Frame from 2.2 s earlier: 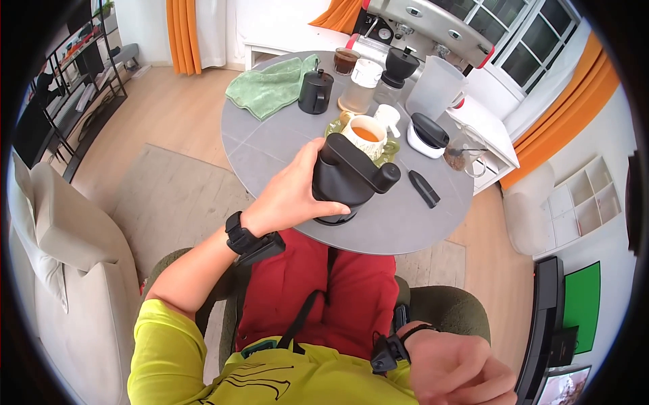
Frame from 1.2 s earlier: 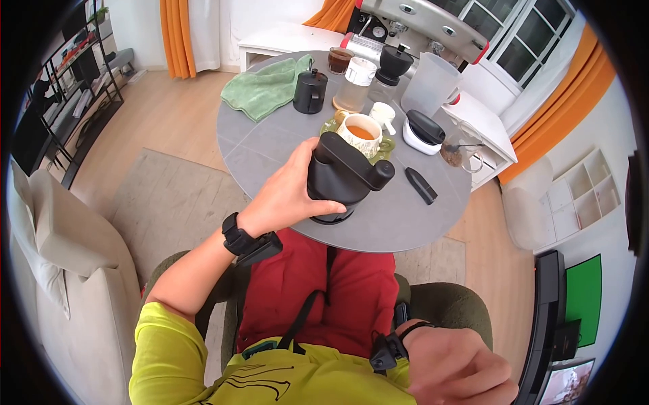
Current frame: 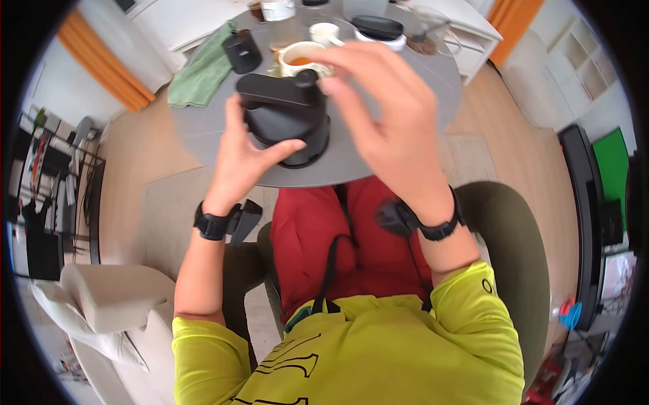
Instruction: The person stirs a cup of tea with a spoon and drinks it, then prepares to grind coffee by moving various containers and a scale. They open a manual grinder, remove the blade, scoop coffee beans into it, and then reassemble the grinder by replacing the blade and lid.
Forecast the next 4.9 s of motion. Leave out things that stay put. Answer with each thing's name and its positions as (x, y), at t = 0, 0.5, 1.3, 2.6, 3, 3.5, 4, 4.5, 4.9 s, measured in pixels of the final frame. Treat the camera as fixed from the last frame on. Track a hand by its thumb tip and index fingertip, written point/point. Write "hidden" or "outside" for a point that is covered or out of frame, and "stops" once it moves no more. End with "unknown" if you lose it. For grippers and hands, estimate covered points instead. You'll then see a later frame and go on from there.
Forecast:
dark translucent grinder bowl: (296, 140) (293, 139) (293, 140) (298, 138) (289, 120) (289, 118) (288, 118) (294, 119) (299, 119)
black grinder lid with crank handle: (283, 103) (281, 104) (283, 104) (286, 96) (202, 62) (215, 87) (207, 91) (213, 85) (213, 85)
left hand: (301, 144)/(259, 93) (301, 143)/(258, 94) (301, 143)/(257, 93) (258, 96)/(255, 76) (179, 68)/(174, 62) (203, 87)/(193, 87) (198, 94)/(184, 98) (193, 103)/(172, 88) (284, 122)/(295, 104)
right hand: (334, 83)/(328, 63) (332, 89)/(319, 68) (336, 103)/(335, 64) (298, 159)/(317, 86) stops

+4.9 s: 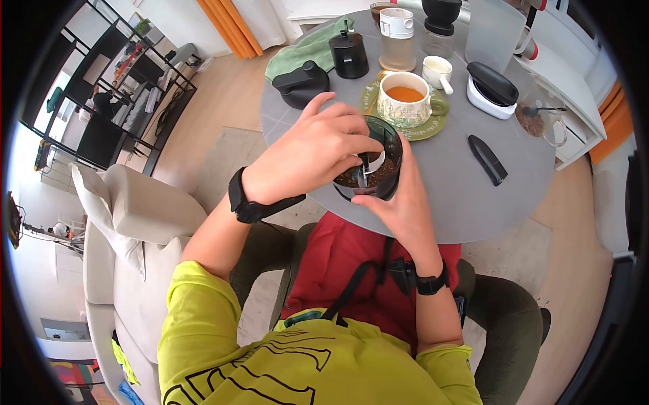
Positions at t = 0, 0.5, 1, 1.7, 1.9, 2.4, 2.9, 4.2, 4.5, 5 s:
dark translucent grinder bowl: (372, 162) (372, 166) (370, 163) (371, 163) (372, 163) (372, 163) (382, 172) stops
curved metal grinder blade on black shaft: (366, 165) (364, 168) (367, 169) (368, 166) (364, 164) (368, 166) (378, 173) (380, 173) (381, 169) (378, 174)
left hand: (354, 162)/(372, 149) (359, 161)/(366, 149) (363, 165)/(367, 148) (365, 167)/(376, 147) (357, 166)/(367, 146) (361, 165)/(368, 151) (366, 170)/(382, 156) (368, 169)/(382, 156) (369, 172)/(381, 155) (374, 172)/(385, 143)

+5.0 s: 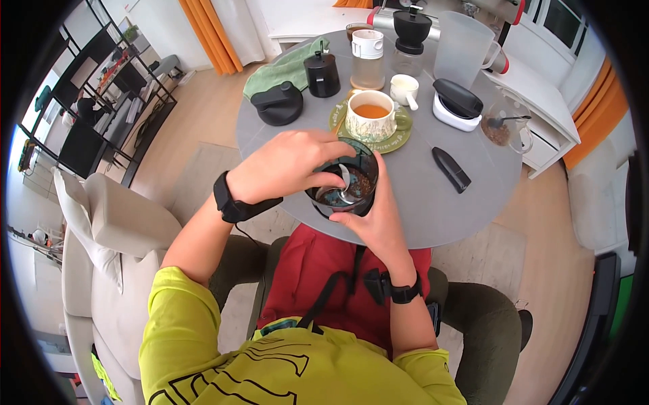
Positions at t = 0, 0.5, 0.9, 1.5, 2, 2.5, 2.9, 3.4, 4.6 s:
curved metal grinder blade on black shaft: (343, 184) (345, 181) (341, 184) (342, 185) (343, 185) (343, 184) (342, 185) (342, 184) (336, 161)
left hand: (338, 182)/(348, 156) (335, 183)/(346, 162) (331, 182)/(347, 168) (334, 183)/(349, 166) (336, 186)/(344, 171) (337, 188)/(346, 169) (338, 185)/(344, 167) (336, 184)/(345, 166) (328, 151)/(330, 136)

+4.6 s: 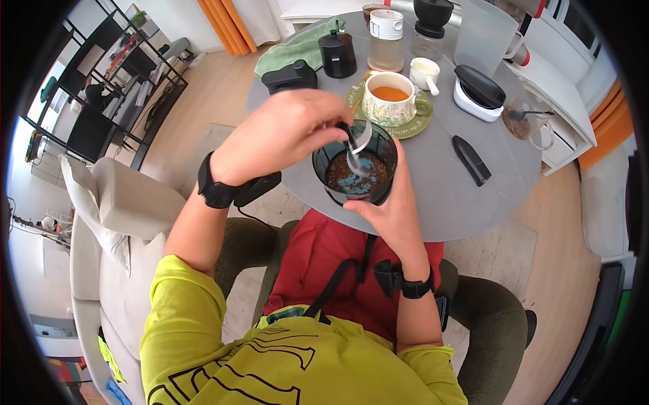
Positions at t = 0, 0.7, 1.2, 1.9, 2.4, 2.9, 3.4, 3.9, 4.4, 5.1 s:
dark translucent grinder bowl: (355, 165) (355, 163) (354, 162) (354, 163) (351, 162) (359, 168) (355, 180) (356, 186) (333, 199) (349, 185)
curved metal grinder blade on black shaft: (353, 145) (291, 112) (300, 109) stops
left hand: (344, 135)/(347, 118) (281, 106)/(280, 96) (290, 103)/(289, 94) (289, 112)/(291, 86) (300, 198)/(308, 131) (280, 190)/(286, 116) unknown
right hand: (343, 205)/(394, 138) (343, 204)/(393, 139) (341, 205)/(393, 140) (339, 205)/(392, 139) (337, 206)/(392, 137) (334, 218)/(399, 148) (342, 221)/(420, 154) (331, 233)/(409, 167) (310, 250)/(379, 170) (327, 228)/(402, 161)

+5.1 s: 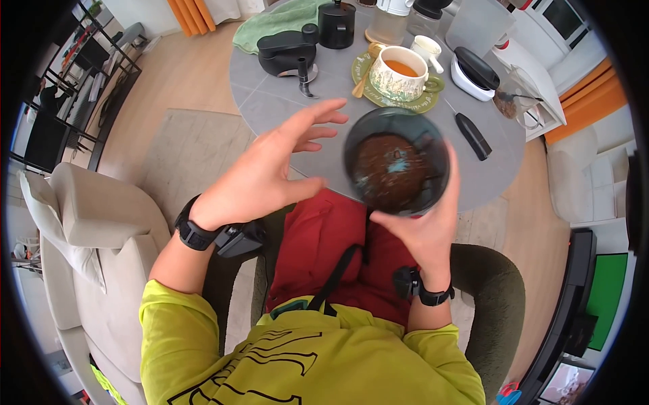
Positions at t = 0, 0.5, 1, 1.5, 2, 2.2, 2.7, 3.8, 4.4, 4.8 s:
dark translucent grinder bowl: (396, 162) (390, 169) (389, 170) (428, 150) (395, 163) (380, 170) (394, 160) (389, 172) (412, 154) (377, 161)
left hand: (319, 184)/(345, 105) (310, 171)/(341, 104) (311, 172)/(342, 108) (313, 173)/(341, 109) (325, 196)/(351, 116) (327, 204)/(351, 117) (326, 200)/(349, 113) (328, 205)/(352, 120) (321, 200)/(351, 115) (320, 194)/(345, 109)
right hand: (372, 210)/(449, 139) (377, 213)/(456, 142) (363, 224)/(442, 140) (399, 189)/(471, 145) (363, 222)/(441, 142) (350, 226)/(426, 141) (378, 204)/(455, 140) (361, 227)/(440, 142) (377, 217)/(459, 134) (359, 217)/(431, 133)

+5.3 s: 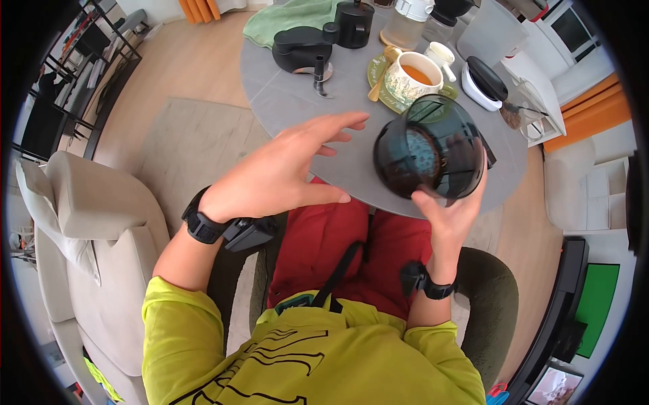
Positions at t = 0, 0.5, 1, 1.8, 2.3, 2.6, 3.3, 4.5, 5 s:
dark translucent grinder bowl: (428, 150) (417, 139) (403, 149) (407, 133) (404, 133) (404, 135) (403, 134) (412, 137) (402, 134)
curved metal grinder blade on black shaft: (319, 77) (319, 77) (319, 77) (319, 77) (319, 77) (319, 77) (392, 68) (405, 142) (401, 140)
left hand: (336, 197)/(366, 114) (332, 183)/(355, 103) (335, 185)/(357, 110) (333, 176)/(355, 107) (303, 103)/(310, 71) (327, 71)/(332, 46) (387, 51)/(396, 33) (400, 134)/(414, 124) (373, 155)/(373, 93)
right hand: (403, 201)/(467, 141) (387, 191)/(454, 126) (383, 193)/(448, 128) (385, 175)/(444, 120) (384, 173)/(437, 118) stops

